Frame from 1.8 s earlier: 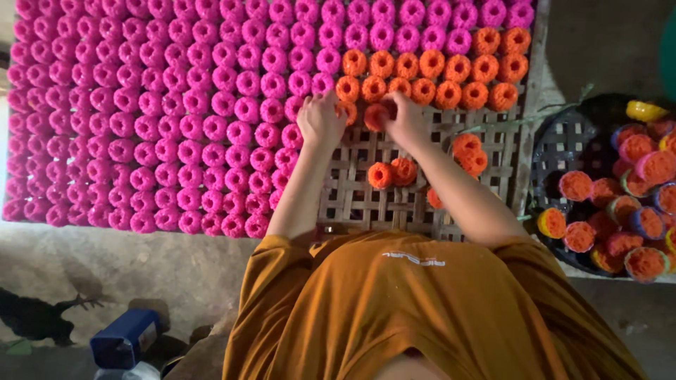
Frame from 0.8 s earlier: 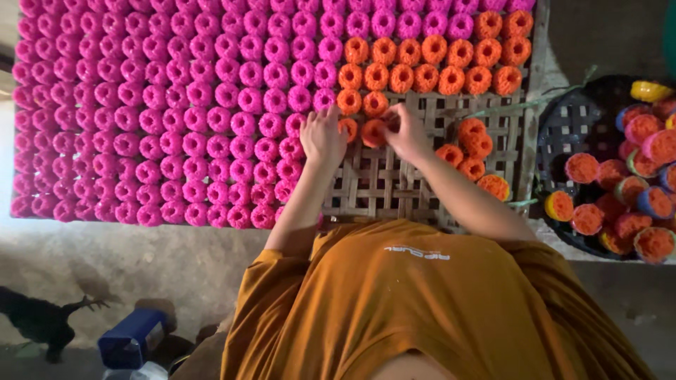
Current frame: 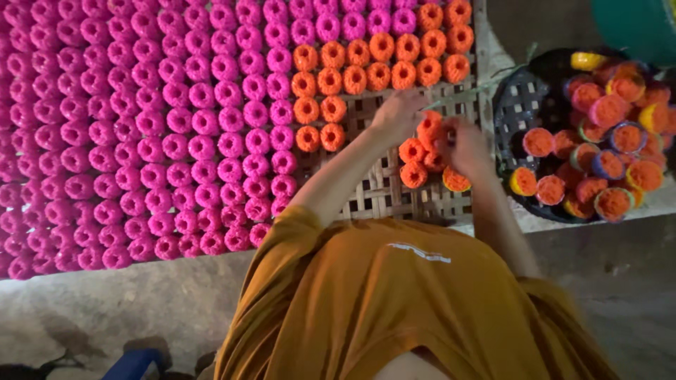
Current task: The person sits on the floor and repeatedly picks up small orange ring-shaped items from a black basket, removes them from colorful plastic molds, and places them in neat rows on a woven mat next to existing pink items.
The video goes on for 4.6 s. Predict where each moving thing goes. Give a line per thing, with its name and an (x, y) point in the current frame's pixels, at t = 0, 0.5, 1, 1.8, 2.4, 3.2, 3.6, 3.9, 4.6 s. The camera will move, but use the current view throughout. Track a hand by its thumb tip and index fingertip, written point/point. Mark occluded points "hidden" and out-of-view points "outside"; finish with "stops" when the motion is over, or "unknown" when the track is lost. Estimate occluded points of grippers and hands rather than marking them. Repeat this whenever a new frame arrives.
orange ring: (430, 122) (337, 143) (301, 157) (310, 142) stops
orange ring: (444, 140) (390, 141) (326, 152) (334, 137) stops
orange ring: hidden (408, 141) (408, 141) (351, 159) (320, 169) (315, 169) (315, 169) (320, 169) (307, 169)
orange ring: hidden hidden (429, 147) (395, 137) (342, 162) (341, 159) (340, 160) (338, 161) (331, 166)
orange ring: (413, 175) (413, 175) (413, 175) (413, 175) (413, 175) (313, 201) (316, 200) stops
left hand: (416, 121)/(429, 102) (339, 143)/(331, 129) (308, 150)/(298, 144) (350, 164)/(342, 150) (318, 168)/(307, 165) (279, 170)/(269, 157) (297, 174)/(290, 161) (317, 166)/(311, 159) (319, 189)/(314, 182)
right hand: (442, 142)/(447, 128) (401, 142)/(405, 124) (331, 156)/(338, 139) (402, 138)/(410, 122) (354, 161)/(356, 148) (316, 198)/(319, 183) (325, 180)/(322, 168) (350, 159)/(352, 147) (326, 132)/(327, 127)

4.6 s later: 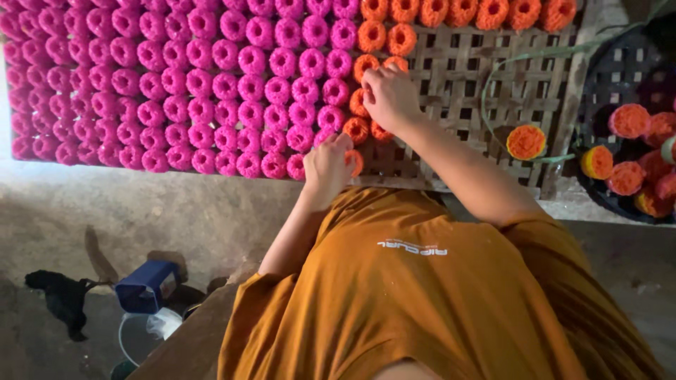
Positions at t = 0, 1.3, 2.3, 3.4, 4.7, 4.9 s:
orange ring: (352, 163) hidden (260, 173) stops
orange ring: (526, 141) (375, 152) (378, 158) (280, 178) stops
yellow plastic mold: (526, 144) (367, 152) (327, 154) (342, 166) (440, 136) (451, 133)
yellow plastic mold: (595, 161) (595, 161) (595, 161) (595, 161) (496, 161) (448, 138)
orange ring: (601, 161) (601, 161) (601, 161) (601, 161) (497, 157) (447, 133)
pink plastic mold: (627, 121) (627, 121) (627, 121) (627, 121) (510, 116) (497, 103)
orange ring: (631, 120) (631, 120) (631, 120) (631, 120) (513, 116) (507, 100)
left hand: (351, 154)/(347, 146) (354, 130)/(383, 125) (340, 156)/(339, 141) (356, 163)/(352, 145) (490, 171)/(493, 130) (458, 147)/(446, 110)
right hand: (368, 92)/(370, 87) (378, 166)/(382, 135) (384, 153)/(390, 146) (395, 104)/(397, 90) (504, 117)/(494, 95) (488, 118)/(491, 81)

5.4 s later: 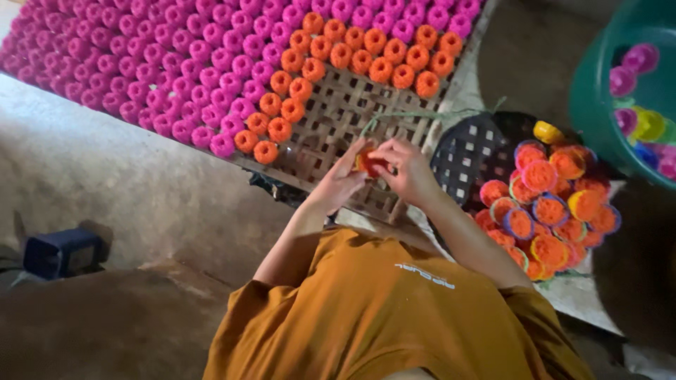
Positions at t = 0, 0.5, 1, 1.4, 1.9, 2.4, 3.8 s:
yellow plastic mold: (361, 161) (355, 156) (341, 194) (364, 163) (360, 168) (362, 162) (392, 160)
yellow plastic mold: (364, 161) (350, 152) (334, 187) (354, 159) (347, 165) (370, 158) (434, 161)
orange ring: (369, 161) (357, 152) (344, 183) (345, 172) (345, 162) (357, 129) (357, 129)
pink plastic mold: (461, 167) (437, 175) (413, 182) (423, 184) (418, 171) (375, 163) (409, 164)
orange ring: (467, 167) (441, 175) (415, 182) (424, 183) (420, 170) (380, 165) (349, 152)
left hand: (362, 176)/(363, 143) (356, 164)/(365, 147) (369, 186)/(344, 160) (369, 176)/(369, 149) (377, 179)/(372, 149) (363, 154)/(374, 145) (402, 171)/(405, 152)
right hand: (377, 168)/(374, 152) (359, 171)/(363, 159) (413, 170)/(414, 157) (416, 187)/(420, 164) (418, 165)/(427, 147) (382, 176)/(385, 156) (409, 182)/(419, 165)

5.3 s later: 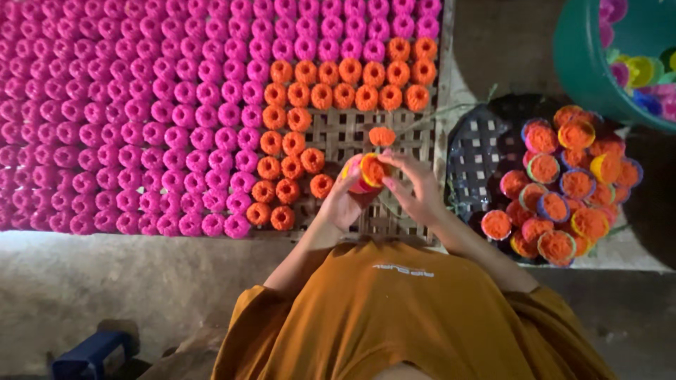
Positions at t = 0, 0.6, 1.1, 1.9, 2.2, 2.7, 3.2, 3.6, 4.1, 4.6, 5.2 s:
yellow plastic mold: (350, 173) (342, 167) (356, 159) (345, 165) (335, 156) (389, 174) (368, 176) (334, 162) (365, 176) (338, 162) (450, 100)
yellow plastic mold: (353, 173) (346, 168) (359, 159) (348, 165) (338, 156) hidden hidden hidden hidden hidden hidden
pink plastic mold: (358, 174) (351, 166) (364, 158) (352, 164) (342, 156) hidden hidden hidden hidden hidden hidden
orange ring: (374, 170) (372, 168) (334, 143) stops
orange ring with pink spot: (496, 224) (496, 224) (481, 212) (391, 163) (400, 159) stops
orange ring: hidden hidden hidden hidden hidden (418, 181) (403, 191) (395, 176) stops
orange ring: hidden hidden hidden hidden hidden hidden (405, 211) (401, 208) (393, 184) hidden hidden
left hand: (354, 170)/(365, 157) (363, 175)/(353, 154) (375, 168)/(366, 145) (371, 178)/(353, 154) (359, 167)/(331, 131) (395, 177)/(397, 161) (388, 184)/(377, 160) (358, 176)/(334, 144) (377, 187)/(372, 165) (364, 178)/(342, 147) (439, 170)/(465, 95)
right hand: (381, 183)/(379, 159) (392, 171)/(396, 153) (468, 228)/(471, 191) (400, 179)/(402, 160) (500, 168)/(533, 146) (407, 203)/(424, 157) (399, 191)/(399, 179) (403, 211)/(408, 177) (394, 204)/(401, 170) (415, 180)/(408, 161) (480, 121)/(459, 76)

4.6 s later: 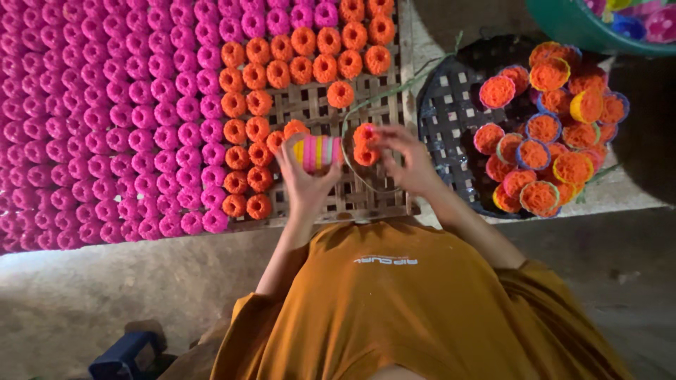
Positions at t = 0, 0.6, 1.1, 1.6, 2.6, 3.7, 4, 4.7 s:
yellow plastic mold: (303, 153) (392, 69) outside hidden hidden hidden hidden hidden
orange ring: (277, 142) (277, 142) (288, 153) hidden hidden (279, 102) stops
orange ring: (292, 171) (292, 171) (292, 171) (292, 171) (292, 171) (292, 171) (289, 167) (284, 158)
orange ring: (340, 94) (340, 94) (340, 94) (340, 94) (338, 94) (327, 90) stops
orange ring: (296, 131) (296, 131) (296, 131) (288, 140) (305, 99) (297, 95) stops
orange ring with pink spot: (365, 135) (365, 135) (365, 135) (365, 135) (365, 135) (358, 86) (353, 86) (352, 84)
orange ring: hidden hidden (338, 156) (338, 156) (338, 156) (338, 156) (338, 156) (372, 96)
left hand: (333, 163)/(304, 136) (401, 144)/(403, 61) (288, 147)/(289, 139) (293, 140)/(283, 124) (305, 97)/(299, 88) (356, 139)/(355, 131) (322, 141)/(328, 130) (283, 157)/(280, 151)
right hand: (387, 156)/(374, 138) (424, 87)/(401, 39) outside (317, 137)/(311, 120) (338, 87)/(350, 80) (366, 83)/(370, 73) (351, 99)/(355, 87) (370, 100)/(374, 84)

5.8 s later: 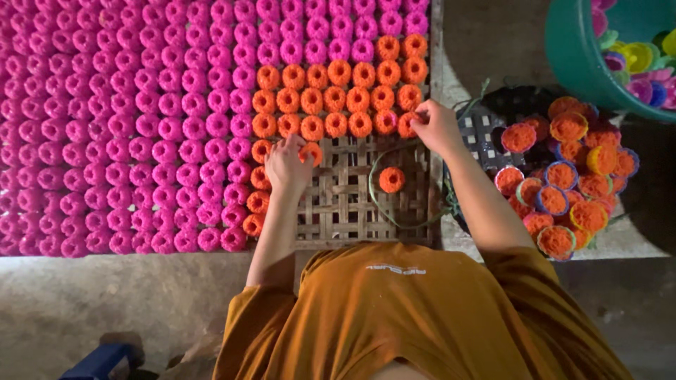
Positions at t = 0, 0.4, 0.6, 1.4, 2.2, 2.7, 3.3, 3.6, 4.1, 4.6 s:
orange ring: (309, 154) (310, 153) (312, 154) (307, 149) (317, 135) hidden hidden hidden hidden hidden
orange ring: (391, 179) (391, 179) (391, 179) (339, 149) (332, 140) stops
pale green plastic mold: hidden hidden hidden hidden hidden (515, 196) (436, 182) (380, 190) (374, 179) (387, 208)
orange ring: hidden hidden hidden hidden hidden (529, 195) (445, 184) (396, 198) (365, 178) (365, 178)
yellow mold with orange ring: hidden hidden hidden hidden hidden hidden (485, 192) (485, 192) (475, 199) (409, 207)
pink mold with orange ring: hidden hidden hidden hidden hidden hidden hidden (466, 180) (470, 185) (381, 158)
left hand: (308, 154)/(300, 145) (308, 153)/(300, 144) (308, 152)/(302, 144) (309, 145)/(304, 139) (444, 187)/(452, 173) (489, 177)/(494, 182) (417, 170)/(428, 166) (383, 186)/(383, 174) (388, 185)/(383, 169) (387, 188)/(401, 179)
right hand: (410, 119)/(418, 108) (413, 96)/(421, 90) (418, 88)/(424, 81) (349, 147)/(352, 133) (530, 193)/(575, 170) (522, 203)/(543, 184) (439, 189)/(443, 175) (394, 191)/(398, 180) (462, 205)/(476, 169) (420, 198)/(415, 188)

